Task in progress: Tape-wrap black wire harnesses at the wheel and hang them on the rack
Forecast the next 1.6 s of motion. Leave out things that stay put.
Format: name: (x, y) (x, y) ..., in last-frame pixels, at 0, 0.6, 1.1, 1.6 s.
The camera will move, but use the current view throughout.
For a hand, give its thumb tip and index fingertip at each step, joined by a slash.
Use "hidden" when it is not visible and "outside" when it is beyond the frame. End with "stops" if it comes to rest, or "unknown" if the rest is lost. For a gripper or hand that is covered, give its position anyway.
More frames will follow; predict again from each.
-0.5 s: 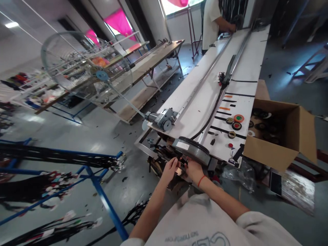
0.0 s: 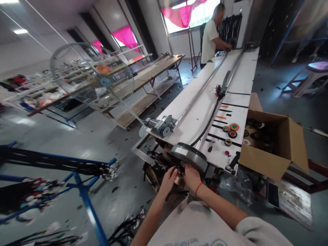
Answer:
black wire harness: (180, 169) (180, 169) (179, 171) (180, 193)
left hand: (178, 168)/(180, 170) (176, 170)/(179, 173) (182, 176)/(185, 172) (181, 200)/(181, 204)
right hand: (185, 173)/(183, 165) (184, 168)/(184, 169) (179, 170)/(178, 162) (222, 146)/(225, 145)

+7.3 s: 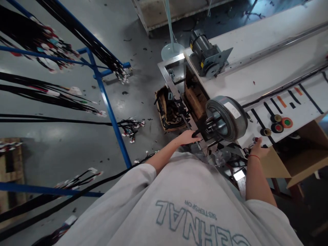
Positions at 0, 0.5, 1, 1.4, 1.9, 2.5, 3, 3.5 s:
black wire harness: (196, 135) (182, 140) (184, 137) (196, 133) (201, 132) (184, 142) (189, 137) (198, 130)
left hand: (200, 139)/(195, 141) (182, 144)/(178, 149) (183, 141)/(181, 146) (195, 135)/(194, 139) (204, 134)/(200, 137) (182, 145)/(179, 149) (186, 140)/(185, 143) (199, 132)/(196, 136)

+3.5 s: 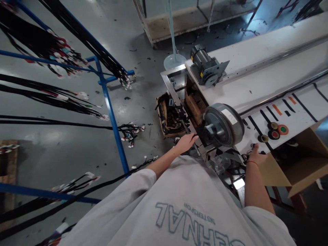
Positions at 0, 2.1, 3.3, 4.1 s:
black wire harness: (197, 135) (185, 144) (201, 140) (199, 131)
left hand: (198, 137)/(195, 141) (189, 150)/(186, 150) (206, 134)/(204, 138) (204, 128)/(204, 133)

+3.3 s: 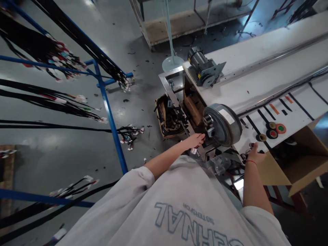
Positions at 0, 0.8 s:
black wire harness: (200, 140) (198, 132)
right hand: (255, 144)/(259, 151) (221, 99)/(217, 111)

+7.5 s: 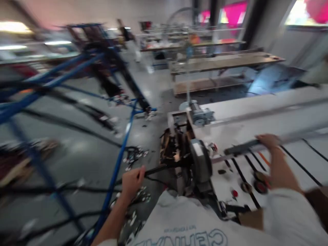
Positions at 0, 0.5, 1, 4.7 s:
black wire harness: (151, 172) (138, 158) (81, 144) hidden
left hand: (146, 166)/(144, 178) (138, 156)/(142, 167) outside outside/(38, 147)

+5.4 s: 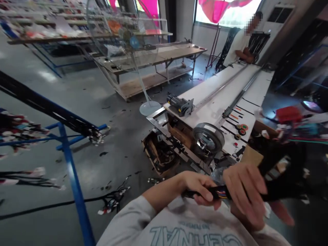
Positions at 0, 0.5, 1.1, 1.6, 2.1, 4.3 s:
black wire harness: (221, 193) (253, 174) (253, 165) (244, 148) (235, 156) (198, 170)
left hand: (213, 200)/(216, 210) (250, 177)/(252, 188) (253, 166)/(252, 175) (241, 154)/(239, 151) (228, 162)/(227, 169) (203, 142)/(203, 150)

